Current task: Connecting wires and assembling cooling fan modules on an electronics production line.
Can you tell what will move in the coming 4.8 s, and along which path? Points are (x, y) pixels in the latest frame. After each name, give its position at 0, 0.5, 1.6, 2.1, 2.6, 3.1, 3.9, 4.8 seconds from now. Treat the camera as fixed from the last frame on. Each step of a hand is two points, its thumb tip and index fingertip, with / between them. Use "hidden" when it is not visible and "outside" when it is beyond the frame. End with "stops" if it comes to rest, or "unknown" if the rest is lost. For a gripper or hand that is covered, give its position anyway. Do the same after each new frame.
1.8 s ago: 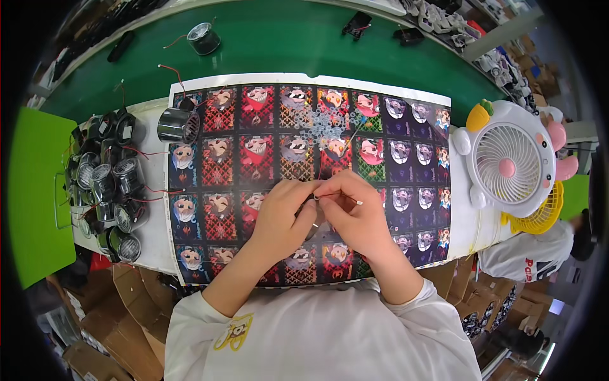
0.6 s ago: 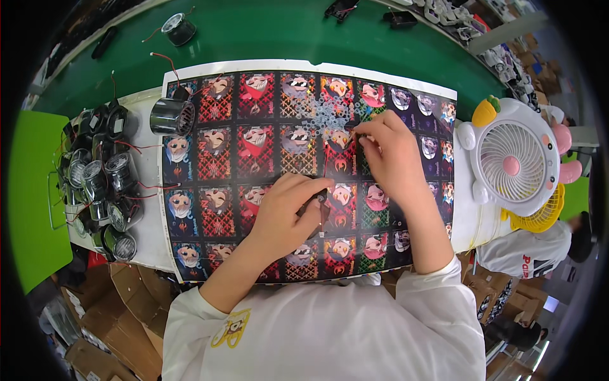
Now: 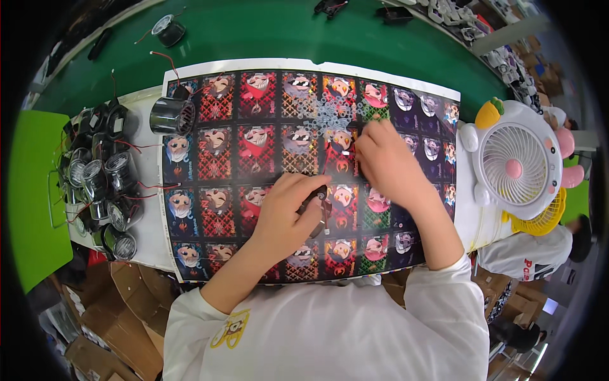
black round module with wires: (316, 205) (319, 206) (330, 219) (370, 28) (259, 25) stops
black round module with wires: (172, 115) (172, 115) (172, 115) (188, 115) (265, 201) (321, 230) hidden (320, 204)
thin metal pick tool with blue handle: (360, 143) (328, 208) (367, 185) (367, 185) (368, 185) (368, 184) (379, 187) hidden
left hand: (315, 203)/(325, 181) (315, 199)/(322, 176) (307, 194)/(313, 170) (184, 80)/(180, 86) (258, 189)/(258, 186) (319, 215)/(329, 208) (343, 221)/(350, 211) (314, 196)/(321, 177)
right hand: (365, 152)/(362, 144) (336, 209)/(332, 198) (327, 228)/(339, 176) (355, 43)/(359, 16) (306, 182)/(298, 168) (377, 176)/(372, 166) (367, 224)/(369, 215) (368, 184)/(357, 179)

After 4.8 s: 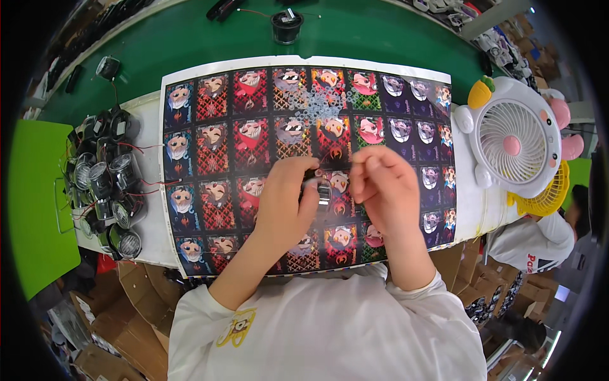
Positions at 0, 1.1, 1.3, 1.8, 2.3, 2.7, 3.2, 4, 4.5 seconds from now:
black round module with wires: (317, 191) (321, 196) (320, 196) (322, 198) (292, 206) (293, 204) (303, 199) (318, 191) (316, 196)
thin metal pick tool with blue handle: hidden (337, 186) (329, 195) (327, 183) (345, 176) (360, 170) (379, 162) stops
left hand: (310, 184)/(315, 164) (313, 190)/(324, 166) (314, 190)/(323, 166) (313, 187)/(323, 165) (276, 205)/(275, 188) (294, 216)/(300, 206) (317, 214)/(323, 198) (316, 196)/(320, 174) (318, 195)/(328, 173)
right hand: (360, 166)/(349, 163) (354, 194)/(342, 178) (342, 201)/(332, 188) (341, 185)/(329, 177) (361, 147)/(363, 139) (328, 140)/(334, 139) (341, 214)/(338, 203) (363, 163)/(350, 164) (329, 190)/(328, 186)

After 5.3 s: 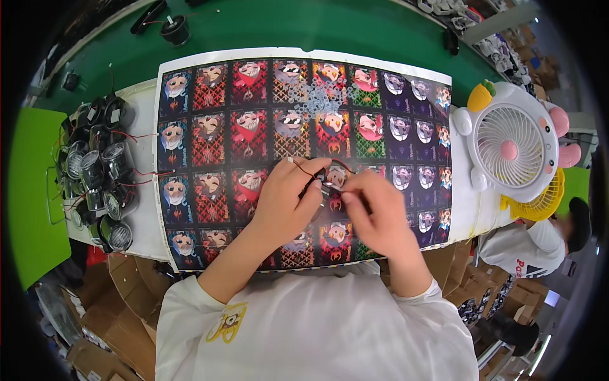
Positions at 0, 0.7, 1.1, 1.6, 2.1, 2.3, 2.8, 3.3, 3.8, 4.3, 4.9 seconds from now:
black round module with wires: (319, 185) (326, 188) (323, 188) (324, 186) (330, 185) (327, 190) (327, 191) (320, 194) (267, 75) (322, 5) (318, 6)
black round module with wires: (91, 170) (91, 170) (91, 170) (91, 170) (91, 170) (91, 170) (91, 170) (91, 170) (91, 170) (129, 158) (284, 176)
thin metal pick tool with blue handle: (335, 189) (335, 184) (326, 183) (328, 186) (330, 174) (328, 170) (329, 173) (394, 150) (394, 154) stops
left hand: (311, 184)/(326, 163) (314, 182)/(322, 160) (313, 183)/(324, 160) (316, 184)/(325, 163) (314, 177)/(321, 159) (312, 177)/(321, 162) (312, 178)/(318, 159) (308, 180)/(319, 166) (190, 186)/(186, 162) (125, 164)/(127, 158) (306, 202)/(320, 186)
right hand: (348, 192)/(348, 189) (343, 193)/(332, 176) (338, 193)/(329, 177) (336, 199)/(332, 182) (351, 186)/(338, 169) (356, 187)/(341, 174) (356, 183)/(340, 174) (401, 159)/(397, 146) (316, 99)/(319, 51) (321, 28)/(322, 11) (308, 118)/(305, 113)

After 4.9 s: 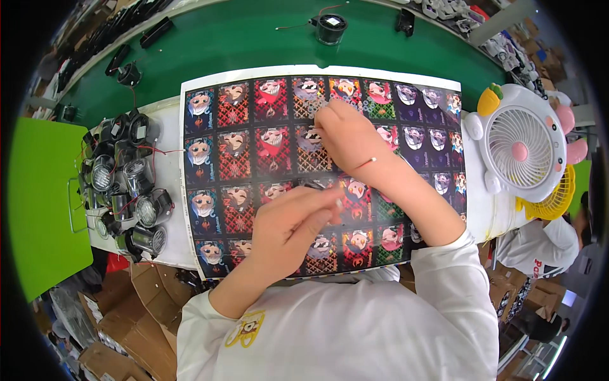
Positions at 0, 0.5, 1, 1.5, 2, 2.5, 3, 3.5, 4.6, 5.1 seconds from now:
black round module with wires: (309, 189) hidden hidden hidden (342, 190) (343, 198) (343, 196) (343, 195) (330, 209) (329, 211)
thin metal pick tool with blue handle: (408, 165) (408, 165) (408, 165) (408, 165) (408, 165) (408, 165) (384, 176) (354, 189) hidden (386, 169)
left hand: (328, 211)/(341, 196) (345, 210)/(348, 201) (344, 214)/(348, 203) (353, 207)/(363, 192) (338, 188)/(343, 171) (336, 189)/(349, 170) unknown
right hand: (327, 132)/(323, 127) (365, 212)/(369, 205) (365, 214)/(374, 189) (370, 201)/(371, 180) (371, 186)/(355, 177) (376, 195)/(352, 186) (395, 171)/(400, 170) (362, 199)/(358, 190) (393, 165)/(396, 155) (326, 149)/(326, 146)

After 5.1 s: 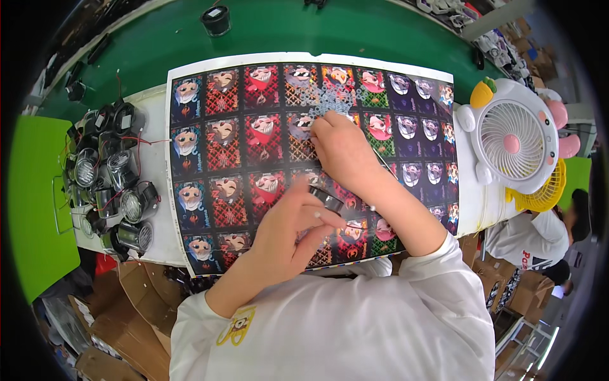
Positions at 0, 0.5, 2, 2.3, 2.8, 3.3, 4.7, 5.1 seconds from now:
black round module with wires: (325, 200) hidden (376, 191) (374, 194) (373, 197) (374, 195) (376, 199) (340, 183)
thin metal pick tool with blue handle: (385, 166) (385, 166) (385, 166) (385, 166) (385, 166) (380, 159) (378, 166) (371, 104)
left hand: (324, 225)/(335, 199) (362, 227)/(367, 220) (349, 199)/(351, 185) (340, 201)/(349, 175) (341, 199)/(349, 176) (342, 194)/(354, 177) (342, 190)/(353, 177) (321, 178)/(323, 156)
right hand: (317, 138)/(317, 134) (376, 227)/(377, 214) (398, 178)/(392, 179) (362, 185)/(356, 178) (361, 192)/(358, 185) (381, 166)/(383, 158) (388, 176)/(383, 171) (339, 217)/(336, 168)

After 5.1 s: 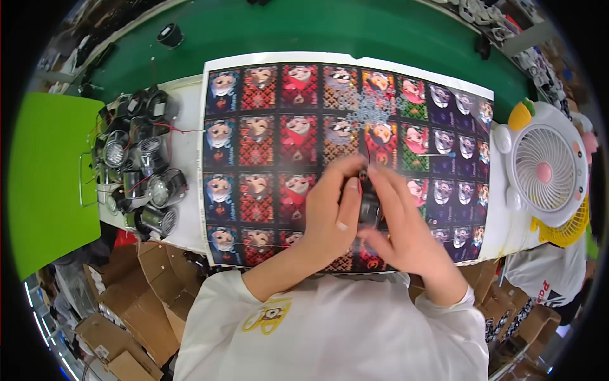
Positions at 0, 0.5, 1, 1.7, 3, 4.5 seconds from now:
black round module with wires: (368, 202) (386, 25) (378, 26) stops
black round module with wires: (152, 155) (151, 155) (175, 184) (345, 215) (348, 190) (352, 200)
thin metal pick tool with blue handle: (433, 155) (433, 155) (433, 155) (433, 155) (433, 155) (371, 201)
left hand: (352, 185)/(356, 163) (173, 150)/(168, 139) (170, 141)/(171, 135) (357, 196)/(363, 189) (354, 188)/(363, 175) (348, 196)/(363, 176)
right hand: (364, 227)/(367, 178) (385, 30)/(388, 9) (344, 114)/(335, 110) (381, 174)/(379, 166) (400, 178)/(400, 185) (387, 205)/(386, 200)

